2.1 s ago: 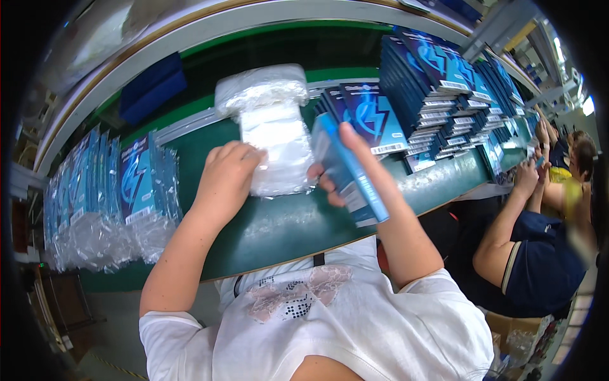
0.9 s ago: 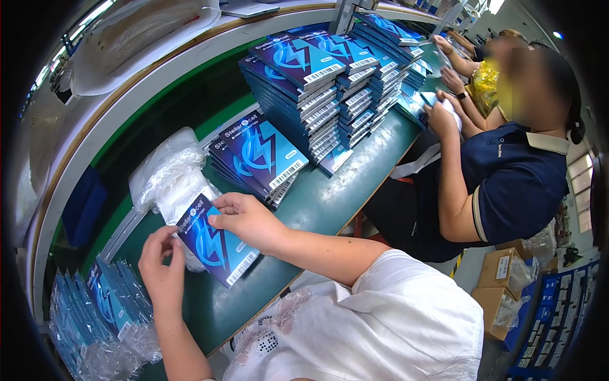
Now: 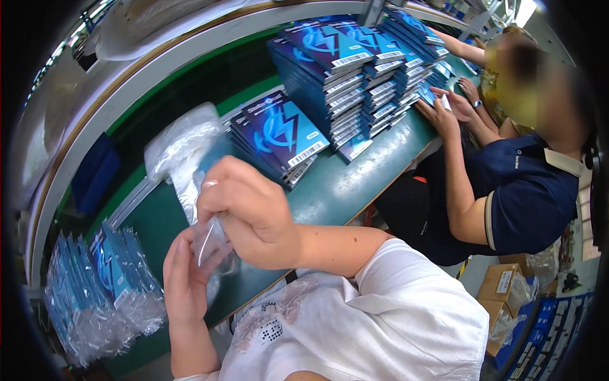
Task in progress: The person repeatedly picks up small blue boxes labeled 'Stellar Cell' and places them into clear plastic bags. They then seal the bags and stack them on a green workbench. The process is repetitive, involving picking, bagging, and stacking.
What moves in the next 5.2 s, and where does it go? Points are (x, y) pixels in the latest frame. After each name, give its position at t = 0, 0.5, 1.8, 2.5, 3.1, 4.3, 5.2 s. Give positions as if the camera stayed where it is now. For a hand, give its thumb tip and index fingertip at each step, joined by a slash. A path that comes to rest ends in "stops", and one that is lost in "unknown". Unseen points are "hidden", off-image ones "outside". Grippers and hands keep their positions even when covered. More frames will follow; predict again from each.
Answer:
blue Stellar Cell box: (217, 171) (91, 265) (110, 279) (110, 279) (110, 279) hidden hidden
blue Stellar Cell box: (281, 131) (281, 131) (257, 215) (231, 210) (233, 213) (102, 273) (104, 272)
clear plastic bag: (213, 205) (94, 273) (119, 291) (119, 291) (119, 291) hidden hidden
clear plastic bag: hidden (206, 204) (171, 228) (186, 214) (205, 244) (109, 289) (105, 291)
left hand: (178, 241)/(206, 226) (104, 282)/(84, 262) (196, 212)/(196, 203) (205, 205)/(203, 184) (202, 235)/(223, 214) (130, 280)/(102, 252) (109, 311)/(122, 283)
right hand: (219, 210)/(200, 211) (225, 175)/(216, 133) (244, 205)/(228, 190) (242, 193)/(244, 193) (250, 205)/(236, 206) (227, 159)/(219, 142) (79, 216)/(104, 235)

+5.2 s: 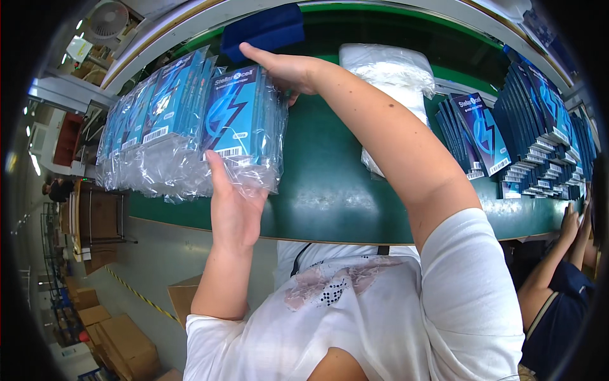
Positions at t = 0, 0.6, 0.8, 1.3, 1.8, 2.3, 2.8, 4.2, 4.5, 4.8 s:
blue Stellar Cell box: (231, 112) (230, 113) (224, 117) (218, 114) (220, 109) (221, 106) (216, 110) (203, 113) stops
clear plastic bag: (233, 129) (231, 130) (219, 138) (207, 142) (209, 132) (211, 130) (204, 133) (191, 134) stops
stack of bagged blue boxes: (247, 131) (244, 132) (238, 143) (249, 140) (246, 136) (244, 135) (234, 139) (209, 143) stops
row of bagged blue box stacks: (152, 129) (152, 129) (152, 129) (152, 129) (167, 137) (165, 136) (155, 143) (180, 130) (183, 131) (154, 142)
left hand: (208, 152)/(241, 136) (198, 154)/(236, 140) (199, 173)/(243, 165) (102, 193)/(112, 187) unknown
right hand: (241, 45)/(245, 84) (287, 51)/(284, 84) (265, 70)/(237, 98) (266, 69)/(249, 95) (266, 68)/(258, 96) (267, 69)/(259, 95) (264, 71)/(253, 96) (261, 74)/(260, 95) (181, 73)/(237, 59) (158, 101)/(201, 74)

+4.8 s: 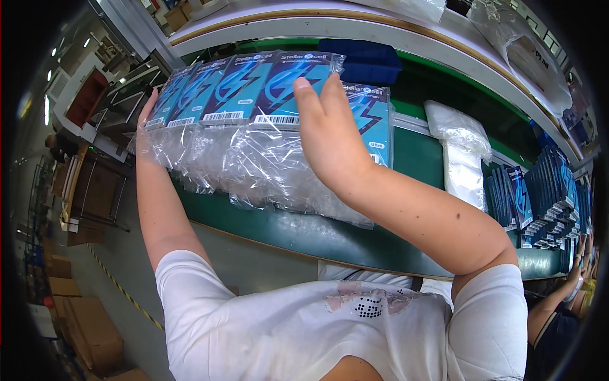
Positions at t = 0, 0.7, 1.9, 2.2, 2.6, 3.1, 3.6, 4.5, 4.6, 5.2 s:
blue Stellar Cell box: (367, 124) (367, 124) (332, 127) (359, 127) stops
blue Stellar Cell box: (521, 196) (521, 196) (521, 196) (521, 196) (521, 196) (523, 226) (468, 236) (475, 210) (475, 203) (495, 224)
clear plastic bag: (369, 139) (369, 139) (326, 144) (352, 144) stops
clear plastic bag: hidden hidden hidden hidden (477, 196) (478, 196) (476, 183) (485, 191) (482, 192) (509, 226)
stack of bagged blue boxes: (366, 157) (366, 157) (356, 155) (350, 159) stops
row of bagged blue box stacks: (238, 129) (234, 121) (263, 111) stops
left hand: (161, 89)/(181, 85) (130, 96)/(162, 88) (329, 144)/(355, 178) (321, 210)/(335, 210) (444, 230)/(454, 222) (458, 205)/(471, 191) (455, 200)/(468, 184) (480, 198)/(478, 185) (478, 194)/(479, 182) (483, 245)/(492, 220)
right hand: (303, 84)/(336, 80) (394, 89)/(405, 72) (343, 68)/(329, 93) (445, 52)/(411, 61) (519, 166)/(535, 157) (533, 213)/(522, 193) (486, 224)/(470, 201) (482, 227)/(485, 210) (479, 233)/(484, 206) (461, 260)/(464, 239)

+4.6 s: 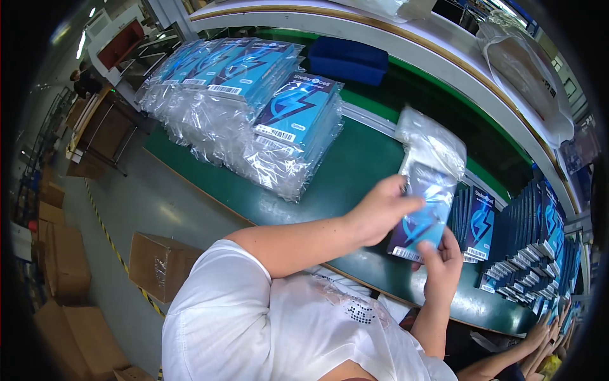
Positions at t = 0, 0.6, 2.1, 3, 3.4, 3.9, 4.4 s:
blue Stellar Cell box: (423, 213) (431, 234) hidden hidden hidden hidden hidden
blue Stellar Cell box: (480, 224) (480, 224) (395, 262) (404, 228) (482, 219) (349, 120) (297, 97)
clear plastic bag: (426, 198) (432, 231) (309, 124) (309, 124) (309, 124) hidden hidden
clear plastic bag: hidden (437, 189) (426, 198) (412, 194) (469, 236) (342, 134) (288, 114)
left hand: (423, 201)/(430, 190) (393, 245)/(416, 223) (408, 206)/(414, 204) (409, 210)/(417, 201) (422, 242)/(429, 247) (336, 150)/(341, 102) (351, 146)/(358, 113)
right hand: (417, 245)/(436, 221) (369, 257)/(368, 229) (422, 250)/(411, 222) (414, 235)/(414, 233) (462, 257)/(476, 248) (385, 280)/(398, 234) (465, 219)/(491, 206)

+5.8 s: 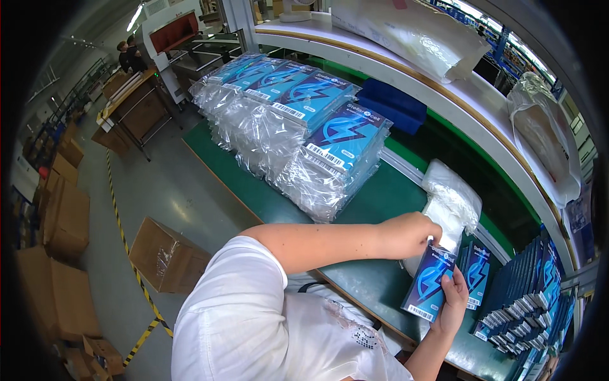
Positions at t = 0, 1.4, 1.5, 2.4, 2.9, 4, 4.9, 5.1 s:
blue Stellar Cell box: (430, 283) (427, 177) (383, 142) (343, 126) stops
blue Stellar Cell box: (477, 274) (477, 274) (477, 274) (486, 272) (407, 290) (432, 277) (452, 230) (403, 127)
clear plastic bag: (435, 243) (419, 188) (378, 154) (335, 138) stops
clear plastic bag: hidden (449, 239) (449, 239) (438, 250) (446, 244) (446, 255) (437, 239) (392, 133)
left hand: (425, 244)/(433, 242) (401, 204)/(423, 167) (366, 165)/(385, 135) (406, 249)/(418, 249) (418, 245)/(427, 242) (433, 245)/(430, 236) (431, 244)/(445, 227) (372, 156)/(398, 116)
right hand: (445, 276)/(449, 262) (405, 299)/(430, 265) (413, 288)/(429, 262) (469, 272)/(499, 270) (430, 281)/(420, 256) (443, 281)/(440, 285) (369, 322)/(421, 268) (392, 296)/(432, 234)

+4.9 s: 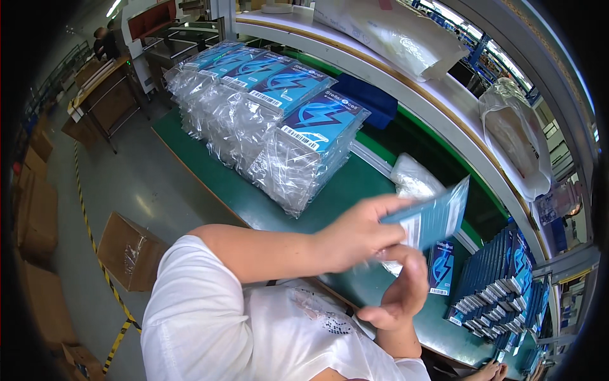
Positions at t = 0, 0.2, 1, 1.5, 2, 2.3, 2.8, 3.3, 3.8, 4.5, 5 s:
blue Stellar Cell box: (428, 219) (387, 121) (330, 116) (330, 116) (330, 116) (330, 116) (346, 132) (332, 125) (324, 119) (319, 119) (315, 118)
clear plastic bag: (414, 227) (377, 126) (318, 134) (318, 134) (318, 134) (318, 134) (334, 152) (321, 145) (314, 138) (308, 136) (304, 134)
stack of bagged blue boxes: (306, 157) (306, 157) (306, 157) (306, 157) (306, 157) (306, 157) (334, 171) (322, 164) (314, 153) (308, 152) (303, 149)
row of bagged blue box stacks: (233, 100) (233, 100) (233, 100) (233, 100) (233, 100) (233, 100) (246, 112) (244, 111) (245, 105) (244, 103) (237, 103)
left hand: (409, 231)/(420, 216) (354, 147)/(383, 111) (245, 30)/(245, 7) (250, 58)/(249, 48) (233, 25)/(234, 26) (155, 49)/(168, 61) (187, 89)/(197, 96) (183, 88)/(192, 95) (183, 87)/(190, 94) (185, 91)/(193, 95) (186, 92)/(195, 95)
right hand: (353, 308)/(402, 253) (374, 281)/(409, 222) (379, 162)/(383, 148) (394, 146)/(403, 128) (398, 150)/(393, 137) (365, 174)/(352, 174) (359, 164)/(335, 162) (349, 153)/(329, 152) (348, 142)/(323, 140) (338, 138)/(316, 138) (348, 139)/(316, 143)

